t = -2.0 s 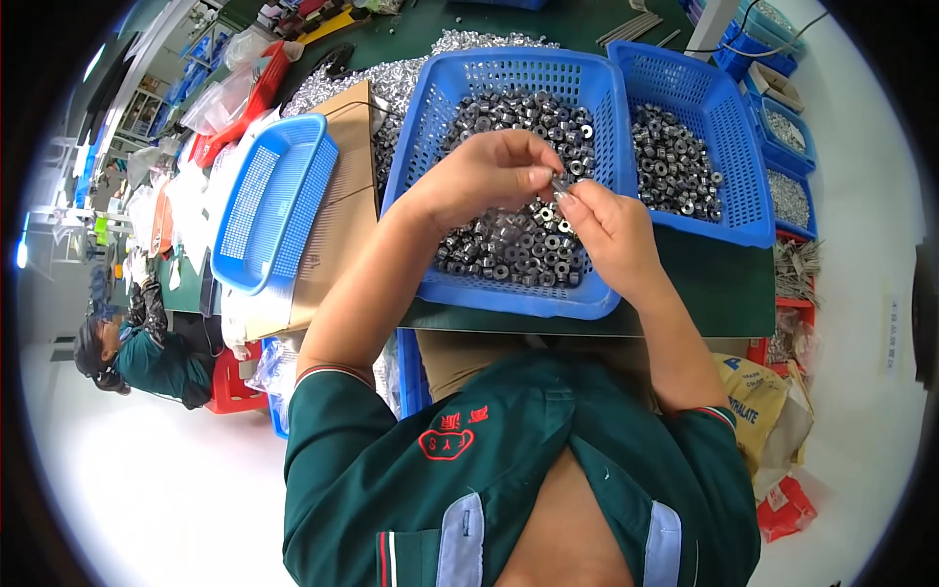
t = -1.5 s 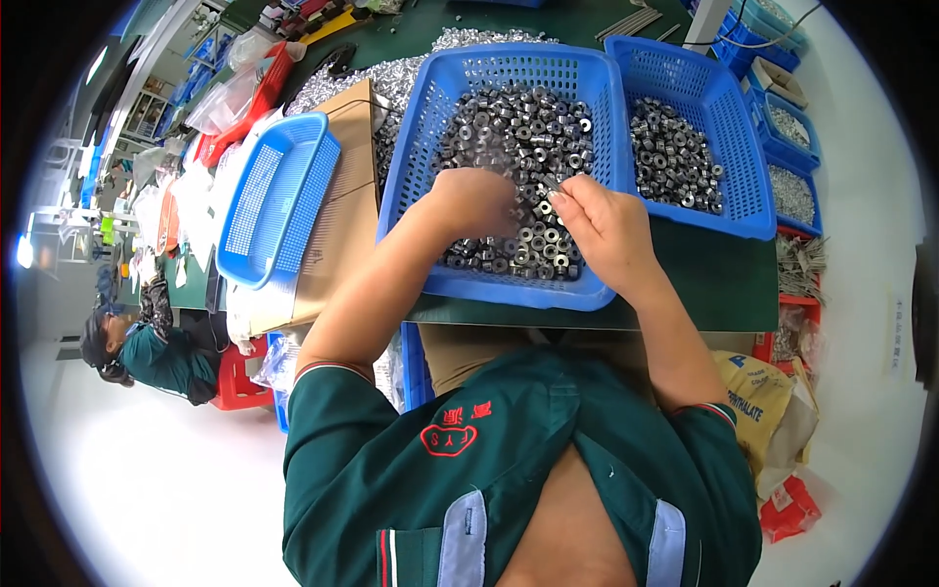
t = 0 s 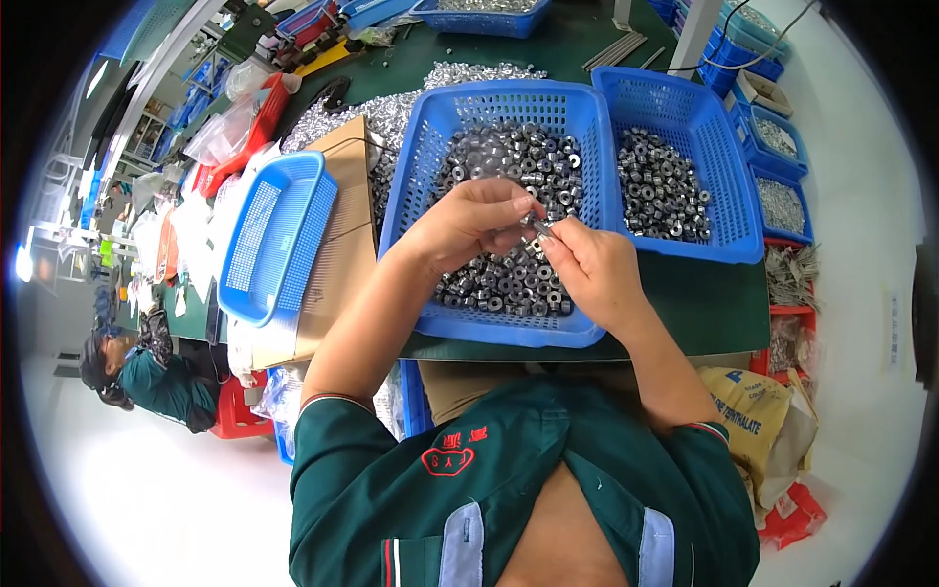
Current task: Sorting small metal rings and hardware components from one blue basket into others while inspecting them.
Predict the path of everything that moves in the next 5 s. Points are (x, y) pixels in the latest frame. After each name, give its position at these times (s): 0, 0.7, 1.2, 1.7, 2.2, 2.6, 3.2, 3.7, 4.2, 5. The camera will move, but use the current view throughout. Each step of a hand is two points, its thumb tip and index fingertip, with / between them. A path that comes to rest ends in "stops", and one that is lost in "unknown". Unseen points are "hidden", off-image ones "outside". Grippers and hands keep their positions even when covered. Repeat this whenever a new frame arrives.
small metal blade tool: (541, 227) (542, 230) (554, 214) (554, 220) (552, 220) (550, 220) (550, 227) (548, 222) (516, 242) (538, 221)
small metal ring: hidden hidden hidden hidden hidden (530, 193) (537, 225) (535, 218) (655, 161) hidden
left hand: (526, 196)/(535, 210) (538, 204)/(539, 218) (514, 180)/(514, 192) (516, 222)/(504, 210) (522, 236)/(510, 224) (520, 191)/(545, 185) (531, 216)/(550, 211) (525, 205)/(543, 206) (652, 178)/(659, 176) (553, 145)/(560, 131)

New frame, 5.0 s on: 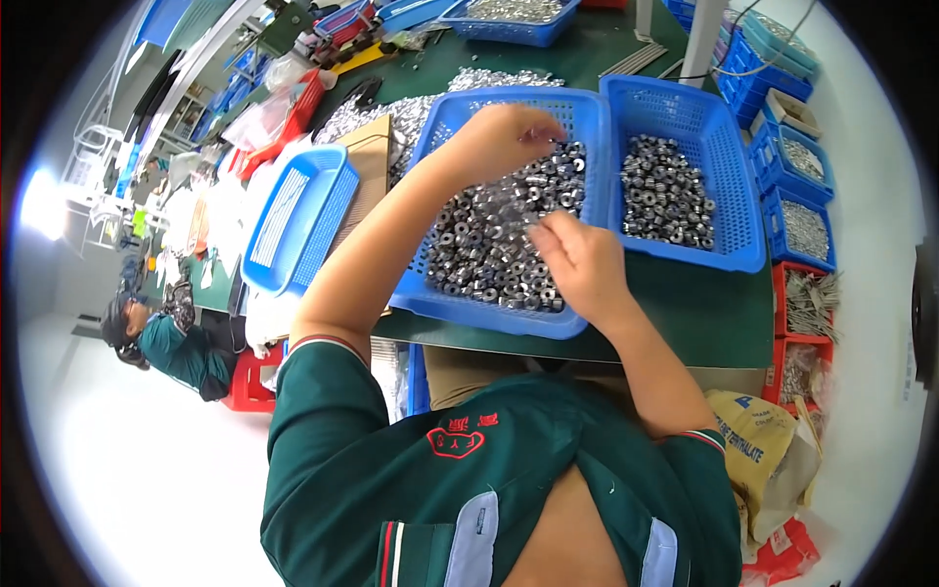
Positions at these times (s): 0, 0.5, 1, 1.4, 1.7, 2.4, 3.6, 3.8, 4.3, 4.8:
small metal blade tool: (530, 219) (552, 216) (552, 218) (550, 220) (542, 222) (546, 224) (548, 213) (543, 218) (538, 227) (561, 206)
small metal ring: hidden hidden hidden (525, 191) (538, 216) (542, 219) hidden hidden hidden hidden
small metal ring: hidden hidden hidden hidden hidden hidden (540, 208) (537, 214) (537, 221) (520, 187)
left hand: (554, 149)/(562, 136) (513, 217)/(521, 203) (522, 221)/(526, 213) (521, 184)/(529, 189) (529, 208)/(535, 212) (538, 211)/(537, 216) (525, 203)/(550, 199) (525, 203)/(549, 207) (538, 208)/(545, 220) (526, 177)/(530, 183)
right hand: (533, 232)/(548, 239) (550, 227)/(559, 237) (550, 231)/(560, 237) (549, 232)/(556, 239) (544, 234)/(551, 237) (545, 234)/(557, 240) (547, 226)/(553, 233) (542, 231)/(551, 237) (537, 238)/(550, 239) (554, 226)/(559, 234)

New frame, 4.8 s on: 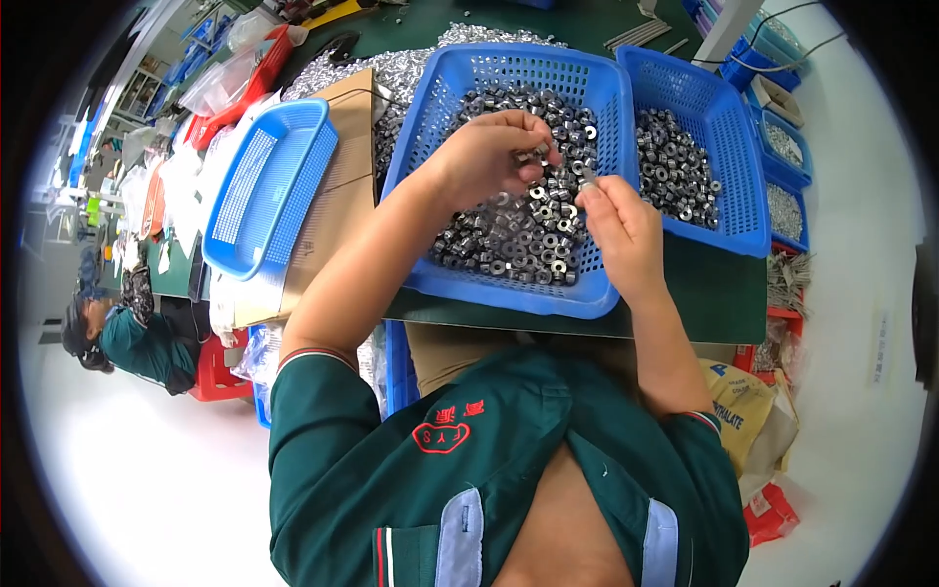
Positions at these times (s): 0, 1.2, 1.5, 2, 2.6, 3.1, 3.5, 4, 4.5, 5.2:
small metal blade tool: (587, 175) (570, 183) (569, 193) (578, 190) (565, 183) (561, 186) (560, 183) (569, 180) (556, 193) (552, 184)
left hand: (550, 140)/(552, 147) (560, 162)/(552, 160) (569, 178)/(571, 180) (576, 181)/(581, 180) (504, 228)/(521, 220) (476, 246)/(499, 240) (512, 224)/(520, 218) (554, 158)/(578, 168) (556, 176)/(546, 184) (591, 113)/(591, 118)
right hand: (579, 195)/(581, 203) (573, 197)/(579, 207) (565, 203)/(576, 213) (574, 201)/(572, 207) (565, 196)/(575, 208) (562, 198)/(575, 213) (563, 196)/(576, 209) (569, 194)/(572, 203) (553, 209)/(571, 219) (549, 203)/(562, 213)

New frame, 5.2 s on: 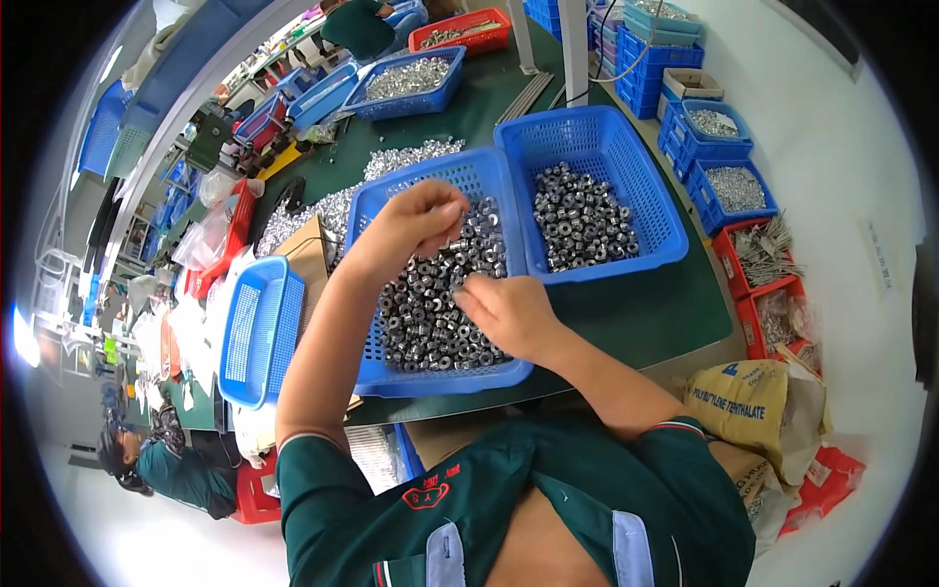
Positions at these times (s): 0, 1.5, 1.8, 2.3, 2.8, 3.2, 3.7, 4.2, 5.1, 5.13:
small metal blade tool: (458, 282) (469, 279) (469, 279) (468, 279) (468, 278) (466, 277) (464, 290) (488, 268) hidden hidden
small metal ring: hidden hidden hidden hidden hidden (450, 271) (462, 287) (412, 254) (404, 298) (405, 297)
left hand: (463, 212)/(470, 214) (441, 340)/(446, 324) (440, 340)/(447, 329) (456, 336)/(462, 332) (470, 328)/(474, 319) (440, 271)/(454, 256) (454, 282)/(463, 281) (395, 244)/(424, 244) (378, 291)/(413, 285) (379, 290)/(414, 284)
right hand: (458, 298)/(476, 302) (472, 290)/(485, 295) (472, 290)/(485, 293) (470, 293)/(484, 294) (470, 290)/(483, 291) (473, 287)/(480, 290) (469, 300)/(484, 300) (490, 278)/(491, 287) (475, 365)/(481, 359) (478, 362)/(484, 358)

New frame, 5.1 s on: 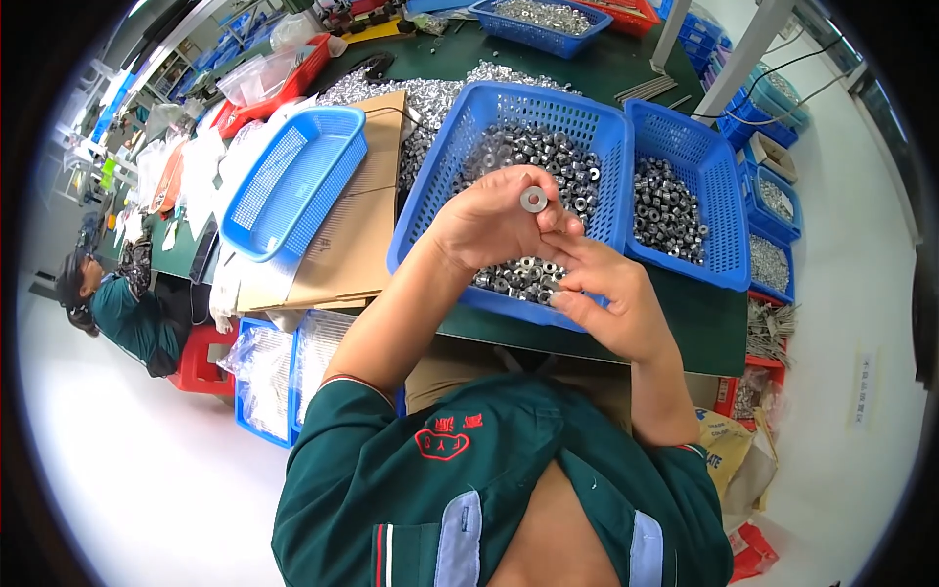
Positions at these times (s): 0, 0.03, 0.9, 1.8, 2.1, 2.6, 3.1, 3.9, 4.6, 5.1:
small metal ring: hidden hidden hidden hidden hidden hidden hidden (552, 219) (557, 226) (572, 216)
left hand: (510, 178)/(549, 191) (512, 178)/(549, 191) (538, 267)/(542, 261) (562, 194)/(569, 204) (568, 205)/(565, 211) (568, 206)/(561, 215) (560, 219)/(553, 223) (547, 216)/(549, 220) (558, 210)/(560, 217) (569, 209)/(579, 212)
right hand: (558, 299)/(564, 296) (563, 297)/(567, 296) (577, 244)/(579, 243) (585, 240)/(583, 235) (576, 239)/(578, 235) (574, 235)/(579, 240) (580, 233)/(578, 241) (578, 237)/(579, 245) (565, 239)/(575, 248) (582, 235)/(579, 248)

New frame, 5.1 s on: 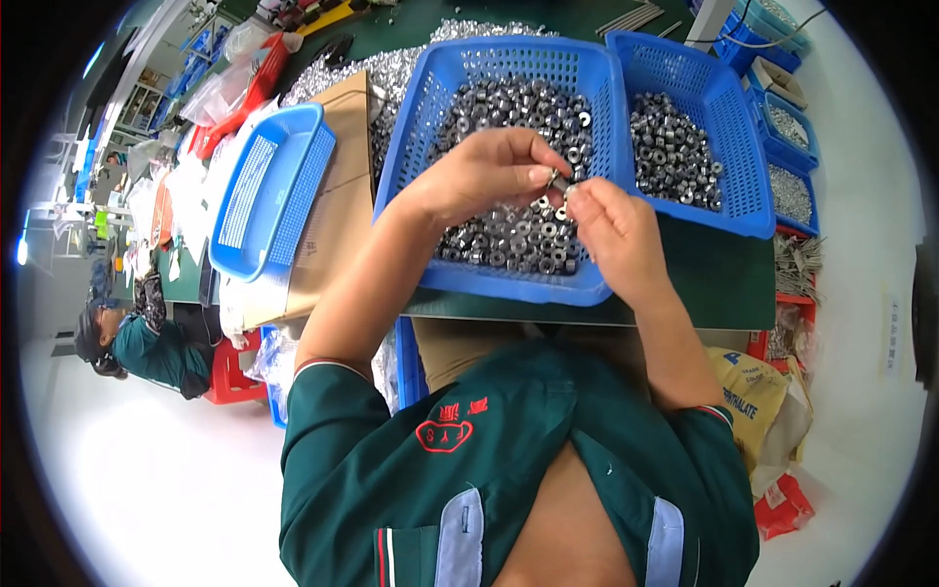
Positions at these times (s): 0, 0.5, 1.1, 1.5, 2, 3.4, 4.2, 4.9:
left hand: (550, 170)/(564, 171) (540, 219)/(533, 213) (533, 238)/(528, 224) (548, 166)/(560, 169) (551, 168)/(563, 167) (687, 174)/(688, 166) (465, 202)/(470, 186) (535, 202)/(531, 190)
right hand: (572, 196)/(572, 210) (569, 196)/(567, 207) (562, 202)/(568, 211) (566, 203)/(569, 209) (569, 201)/(571, 204) (526, 229)/(535, 220) (561, 204)/(568, 211) (563, 205)/(569, 208)

